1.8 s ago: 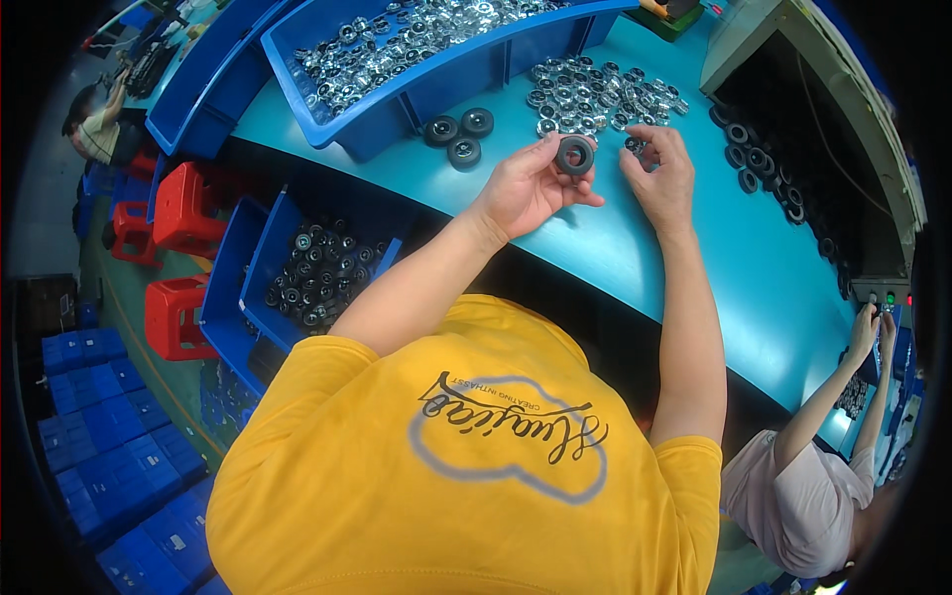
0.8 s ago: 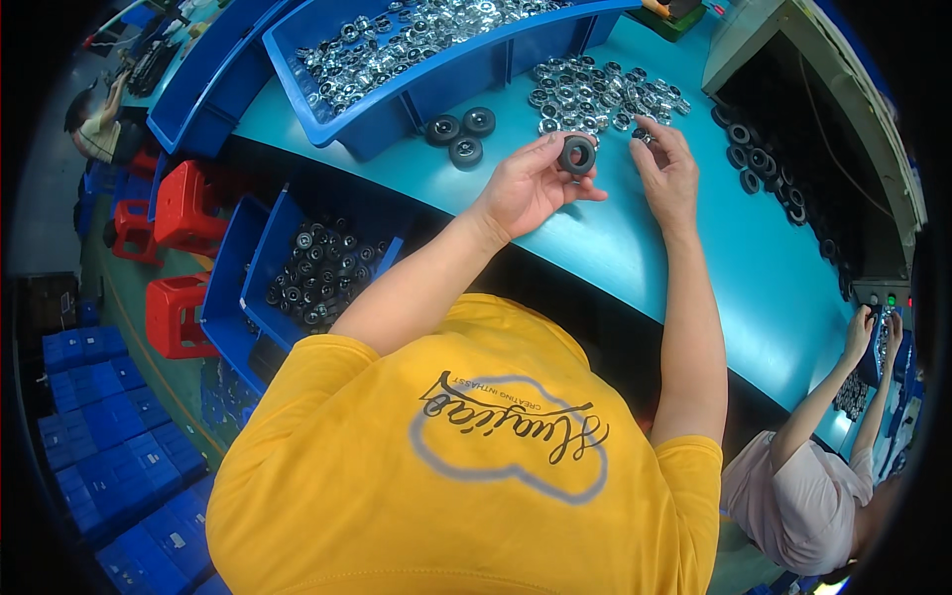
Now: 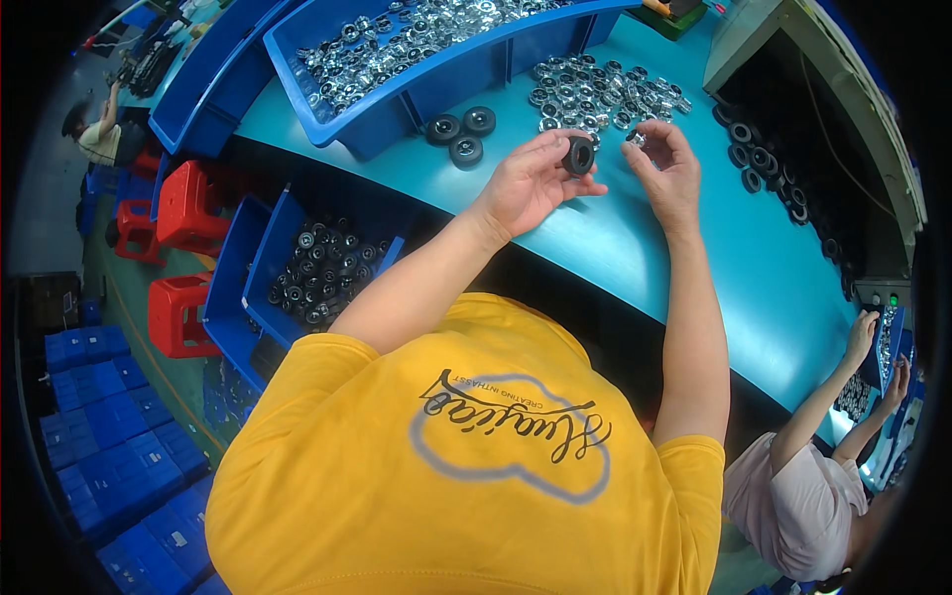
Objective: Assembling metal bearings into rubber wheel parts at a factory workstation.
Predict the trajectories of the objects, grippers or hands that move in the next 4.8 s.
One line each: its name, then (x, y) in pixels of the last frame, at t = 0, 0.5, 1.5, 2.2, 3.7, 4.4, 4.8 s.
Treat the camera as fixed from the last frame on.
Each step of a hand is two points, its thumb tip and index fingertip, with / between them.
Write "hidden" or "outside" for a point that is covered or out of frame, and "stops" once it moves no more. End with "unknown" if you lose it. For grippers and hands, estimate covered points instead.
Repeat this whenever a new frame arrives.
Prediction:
chrome metal bearing: (637, 140) (636, 140) (636, 140) (635, 141) (599, 159) (590, 158) (577, 159)
left hand: (557, 142)/(586, 137) (552, 132)/(598, 147) (543, 126)/(594, 147) (543, 125)/(591, 145) (547, 130)/(583, 140) (579, 153)/(597, 146) (575, 152)/(583, 146)
right hand: (625, 149)/(637, 131) (624, 150)/(636, 131) (624, 150)/(635, 132) (624, 151)/(634, 133) (596, 175)/(602, 149) (586, 171)/(596, 154) (589, 173)/(593, 139)

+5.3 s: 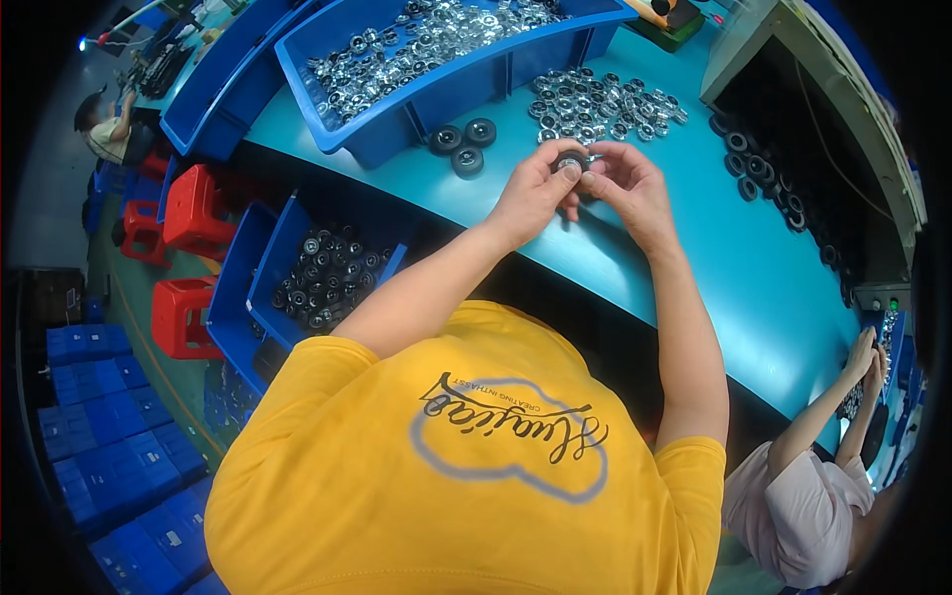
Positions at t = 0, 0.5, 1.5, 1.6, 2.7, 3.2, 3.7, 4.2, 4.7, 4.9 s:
left hand: (578, 165)/(586, 154) (581, 164)/(592, 157) (584, 195)/(592, 155) (584, 195)/(593, 154) (579, 189)/(592, 155) (584, 189)/(590, 156) (587, 191)/(593, 157) (573, 166)/(588, 153) (575, 164)/(591, 155) (587, 178)/(596, 159)
right hand: (585, 179)/(589, 150) (586, 183)/(589, 145) (586, 173)/(584, 169) (586, 174)/(584, 169) (583, 172)/(584, 166) (585, 169)/(581, 162) (587, 168)/(583, 164) (589, 168)/(582, 157) (591, 164)/(582, 167) (598, 161)/(588, 168)

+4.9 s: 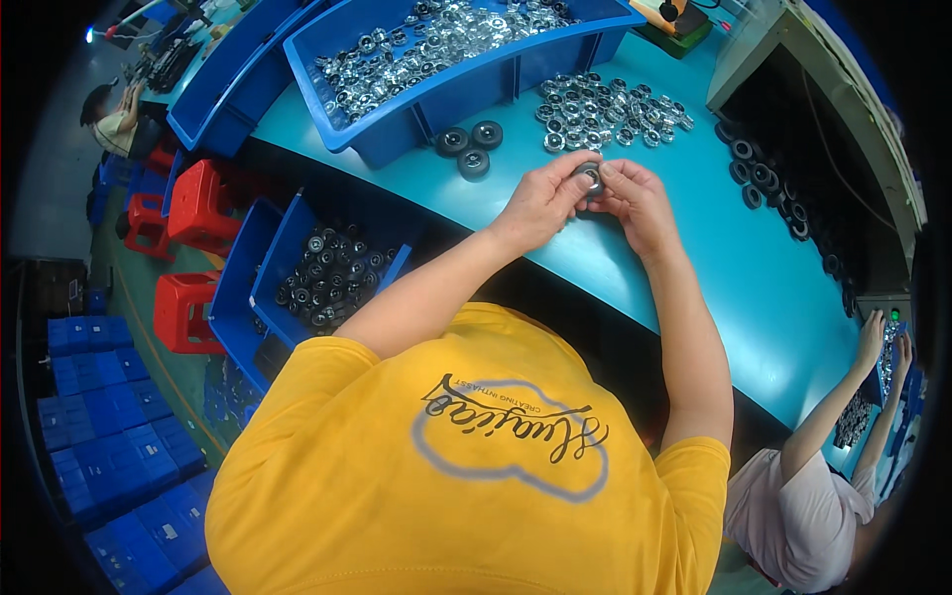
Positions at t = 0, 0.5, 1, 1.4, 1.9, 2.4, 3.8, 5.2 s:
black rubber tire: (588, 180) (550, 154) (494, 160) (361, 230) hidden hidden hidden hidden
chrome metal bearing: (589, 180) (552, 154) (497, 157) (361, 227) hidden hidden hidden hidden
black rubber tire: hidden hidden hidden hidden (741, 176) (557, 173) (552, 171) (553, 158)
left hand: (591, 183)/(601, 163) (555, 181)/(547, 136) (500, 178)/(490, 144) (373, 244)/(356, 215) (453, 218)/(454, 187) (543, 149)/(577, 150) (528, 153)/(564, 152) (548, 168)/(553, 141)
right hand: (603, 166)/(592, 173) (607, 159)/(598, 163) (637, 147)/(630, 153) (736, 168)/(735, 169) (728, 188)/(737, 180) (609, 172)/(612, 157) (587, 164)/(595, 138) (583, 170)/(583, 144)

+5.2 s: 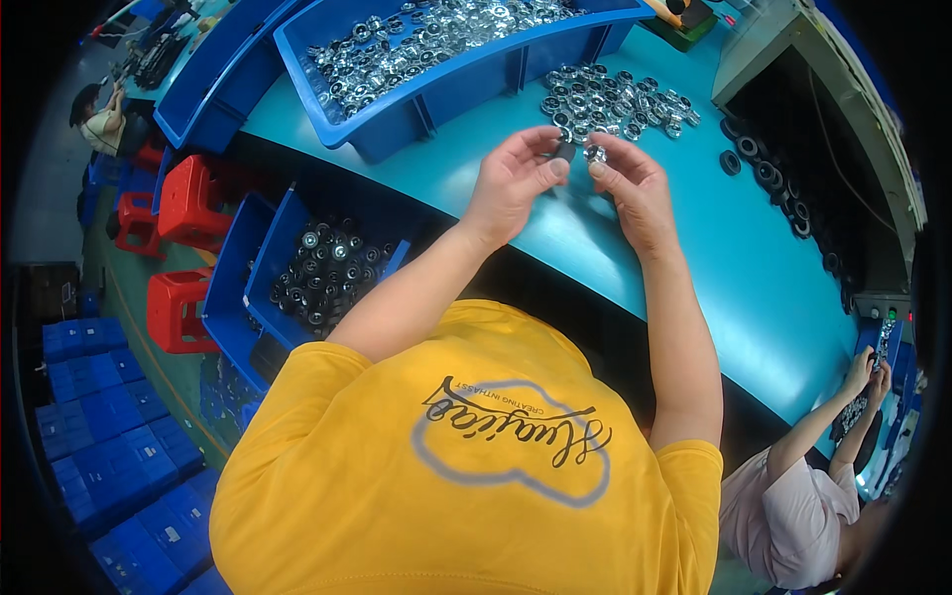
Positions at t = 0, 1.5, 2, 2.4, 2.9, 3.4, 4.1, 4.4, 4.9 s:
chrome metal bearing: (595, 155) (588, 164) (588, 170) (576, 175) (573, 180) (592, 157) (584, 161) stops
black rubber tire: hidden hidden hidden (601, 184) (600, 185) (618, 172) stops
left hand: (558, 165)/(562, 136) (579, 186)/(568, 139) (578, 182)/(564, 140) (569, 173)/(553, 129) (563, 168)/(548, 127) (516, 129)/(558, 133) (538, 135)/(575, 140) stops
right hand: (593, 167)/(593, 139) (581, 177)/(578, 148) (582, 182)/(577, 143) (576, 185)/(570, 142) (575, 191)/(573, 155) (585, 170)/(597, 149) (580, 174)/(588, 151) stops

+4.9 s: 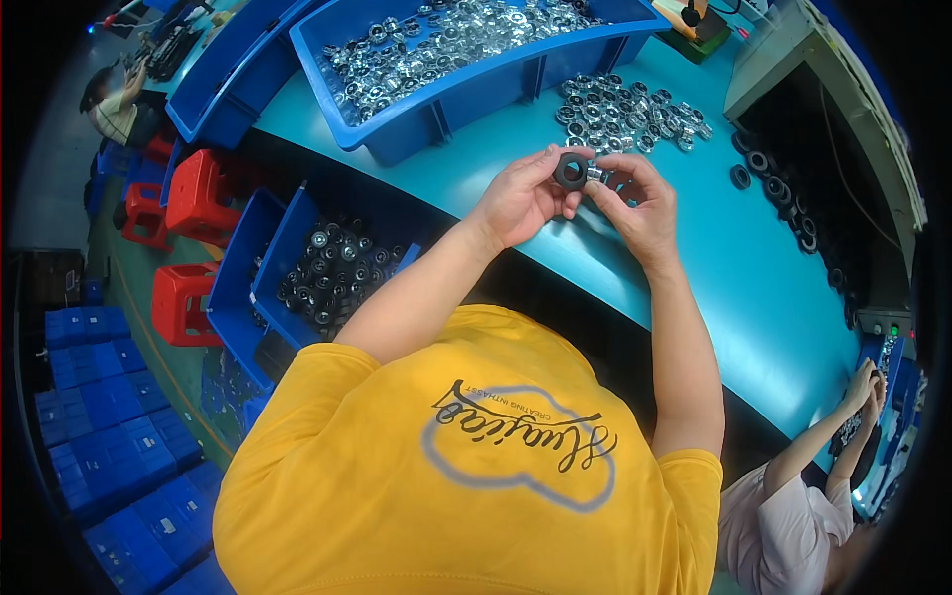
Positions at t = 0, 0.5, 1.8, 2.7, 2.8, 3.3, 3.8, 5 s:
black rubber tire: (571, 171) (573, 172) (558, 165) (543, 171) (542, 173) (546, 179) (550, 182) (554, 171)
chrome metal bearing: (595, 174) (597, 174) (613, 167) stops
left hand: (548, 144)/(590, 155) (552, 150)/(589, 156) (535, 142)/(572, 151) (525, 127)/(561, 176) (529, 129)/(562, 174) (537, 135)/(563, 173) (547, 145)/(565, 175) (536, 136)/(564, 154)

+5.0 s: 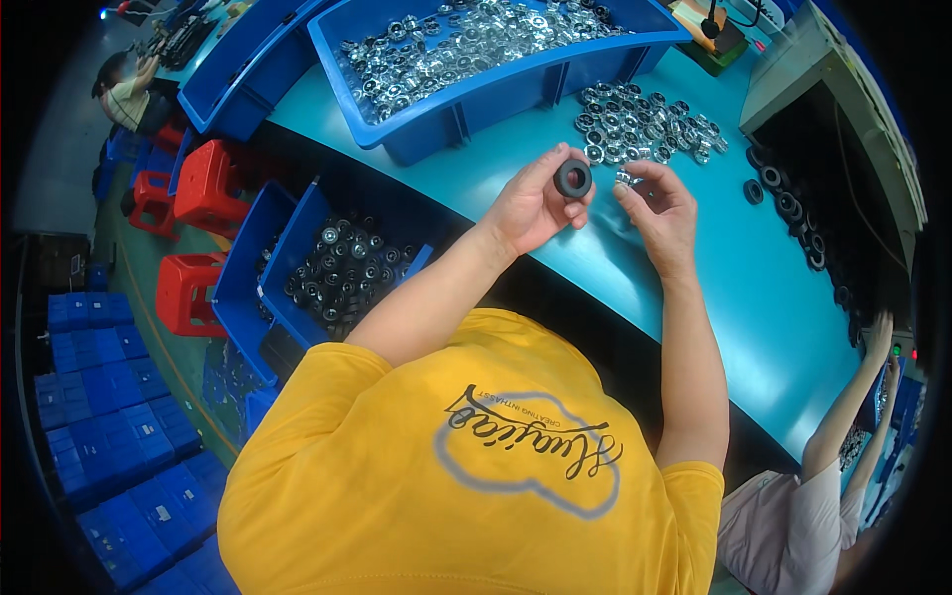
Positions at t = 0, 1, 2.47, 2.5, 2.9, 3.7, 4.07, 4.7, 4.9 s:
left hand: (556, 143)/(583, 162) (564, 165)/(581, 147) (564, 167)/(579, 146) (563, 165)/(579, 147) (561, 165)/(584, 153) (596, 205)/(591, 151) (597, 209)/(598, 156) (558, 160)/(584, 142) (553, 156)/(579, 144)

